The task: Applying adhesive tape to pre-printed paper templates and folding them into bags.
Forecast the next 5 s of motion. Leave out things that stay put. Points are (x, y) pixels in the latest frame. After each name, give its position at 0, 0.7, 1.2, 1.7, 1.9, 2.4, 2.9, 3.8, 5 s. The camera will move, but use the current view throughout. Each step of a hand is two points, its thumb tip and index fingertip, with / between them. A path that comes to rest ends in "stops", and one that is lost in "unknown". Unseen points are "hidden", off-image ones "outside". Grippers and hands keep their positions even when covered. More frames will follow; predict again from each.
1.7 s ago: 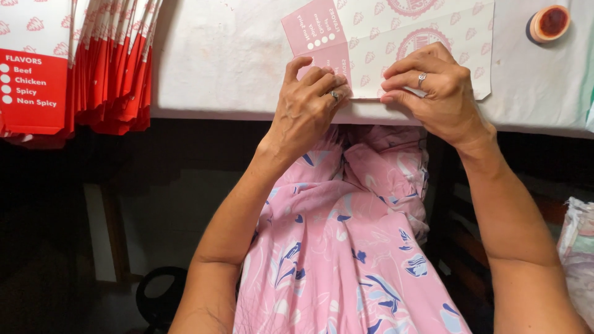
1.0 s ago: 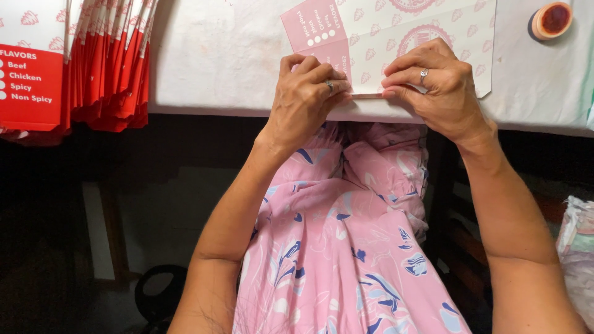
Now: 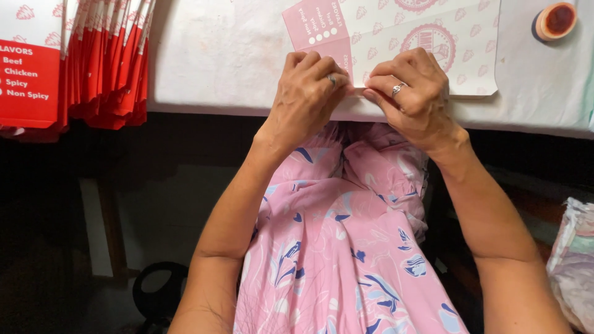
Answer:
left hand: (355, 84)/(345, 85) (322, 90)/(319, 87) (311, 77)/(303, 84) (310, 76)/(300, 89) (311, 76)/(302, 88) (325, 93)/(326, 89) (353, 121)/(357, 84) (349, 136)/(387, 81) (323, 102)/(387, 82)
right hand: (359, 84)/(369, 83) (348, 86)/(357, 89) (351, 85)/(358, 81) (355, 80)/(360, 78) (355, 82)/(360, 78) (352, 86)/(377, 82) (381, 80)/(392, 77) (410, 79)/(419, 76) (446, 76)/(467, 82)

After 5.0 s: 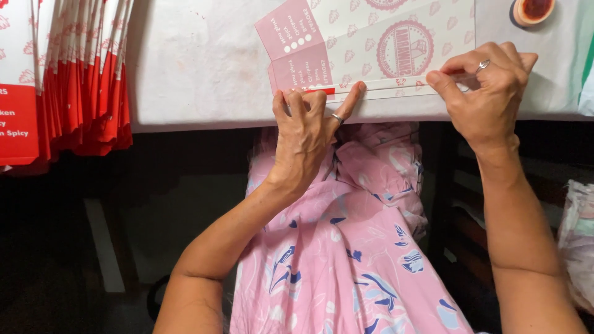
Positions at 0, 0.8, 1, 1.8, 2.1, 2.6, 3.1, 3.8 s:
small round orange jar: (533, 10) (532, 8) (411, 72) (473, 72) (354, 86) (318, 90) hidden hidden
left hand: (304, 110)/(364, 86) (310, 114)/(364, 84) (316, 116)/(360, 85) (307, 113)/(360, 84) (346, 135)/(339, 79) (350, 123)/(325, 79) (359, 106)/(346, 84) (329, 94)/(324, 78)
right hand: (426, 73)/(447, 77) (506, 15)/(526, 13) (391, 77)/(407, 68) (452, 76)/(471, 70) (346, 91)/(350, 73) (319, 85)/(326, 61) (366, 89)/(367, 83) (366, 93)/(368, 85)

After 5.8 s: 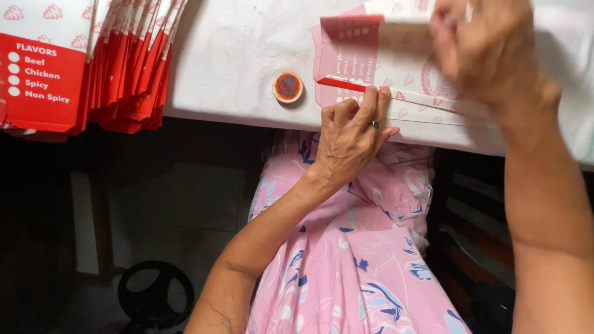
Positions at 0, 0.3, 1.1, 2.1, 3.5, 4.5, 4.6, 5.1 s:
printed shawarma paper bag template: (408, 60) (427, 71) (432, 73) (431, 71) (439, 76) (433, 73) stops
small round orange jar: (288, 87) (288, 87) (288, 87) (288, 87) (288, 87) (399, 64) (399, 63) (572, 76)
left hand: (399, 128)/(384, 89) (400, 128)/(385, 95) (346, 82)/(352, 89) (350, 93)/(356, 105) (415, 140)/(406, 102) (412, 142)/(416, 96) (412, 143)/(414, 98) (373, 97)/(394, 84)
right hand: (440, 19)/(449, 20) (408, 93)/(414, 100) (446, 101)/(447, 107) (484, 102)/(469, 109) (389, 73)/(374, 63) (389, 71)/(391, 63) (391, 71)/(391, 62) (559, 77)/(566, 70)

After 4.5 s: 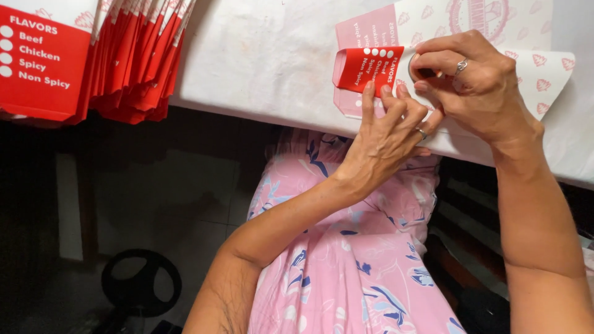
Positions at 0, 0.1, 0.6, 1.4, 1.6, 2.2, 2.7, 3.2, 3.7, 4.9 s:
printed shawarma paper bag template: (455, 82) (455, 82) (464, 86) (469, 83) (470, 83) (462, 79) (459, 80) (467, 71) (452, 75) (461, 80)
small round orange jar: (422, 70) (423, 69) (593, 95) outside outside outside (591, 76) (559, 64) (532, 55) outside
left hand: (425, 150)/(435, 104) (424, 151)/(433, 106) (391, 102)/(415, 90) (367, 87)/(373, 95) (372, 84)/(391, 84) (418, 132)/(457, 99) (433, 156)/(459, 100) (437, 153)/(454, 105) (438, 156)/(459, 102) (419, 94)/(460, 94)
right hand: (412, 76)/(415, 68) (414, 76)/(416, 67) (582, 95)/(590, 89) (493, 112)/(498, 118) (495, 114)/(496, 117) (487, 129)/(496, 117) (531, 73)/(573, 55) (365, 62)/(363, 42) (519, 63)/(532, 48) (585, 104)/outside

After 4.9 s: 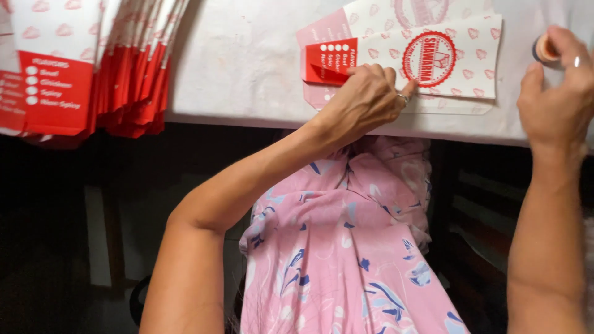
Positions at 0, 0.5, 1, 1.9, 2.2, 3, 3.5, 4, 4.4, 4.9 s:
printed shawarma paper bag template: (406, 59) (110, 46) (92, 48) (62, 52) stops
printed shawarma paper bag template: (401, 19) (401, 19) (401, 19) (408, 49) (407, 48) (407, 52) stops
left hand: (380, 81)/(419, 75) (262, 11)/(261, 4) unknown
right hand: (539, 68)/(541, 40) (436, 99)/(444, 95) (433, 108)/(445, 96) (410, 96)/(417, 96) (408, 99)/(416, 97) (388, 105)/(398, 97) (389, 103)/(396, 98) (388, 104)/(397, 98) (385, 94)/(398, 99) (360, 100)/(371, 101)

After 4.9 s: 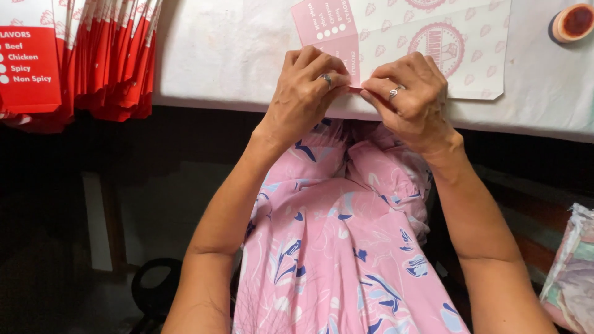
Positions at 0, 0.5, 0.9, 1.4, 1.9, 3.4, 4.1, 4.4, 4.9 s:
left hand: (351, 81)/(347, 80) (324, 83)/(313, 82) (322, 73)/(311, 80) (320, 73)/(309, 83) (331, 92)/(331, 95) (343, 92)/(415, 80) (344, 96)/(415, 80) (341, 95)/(414, 79) (337, 96)/(414, 80)
right hand: (356, 83)/(368, 84) (360, 81)/(371, 85) (364, 80)/(373, 78) (367, 77)/(372, 75) (368, 81)/(380, 75) (433, 84)/(448, 80) (459, 80)/(475, 84) (471, 78)/(490, 78) (552, 45)/(569, 34)

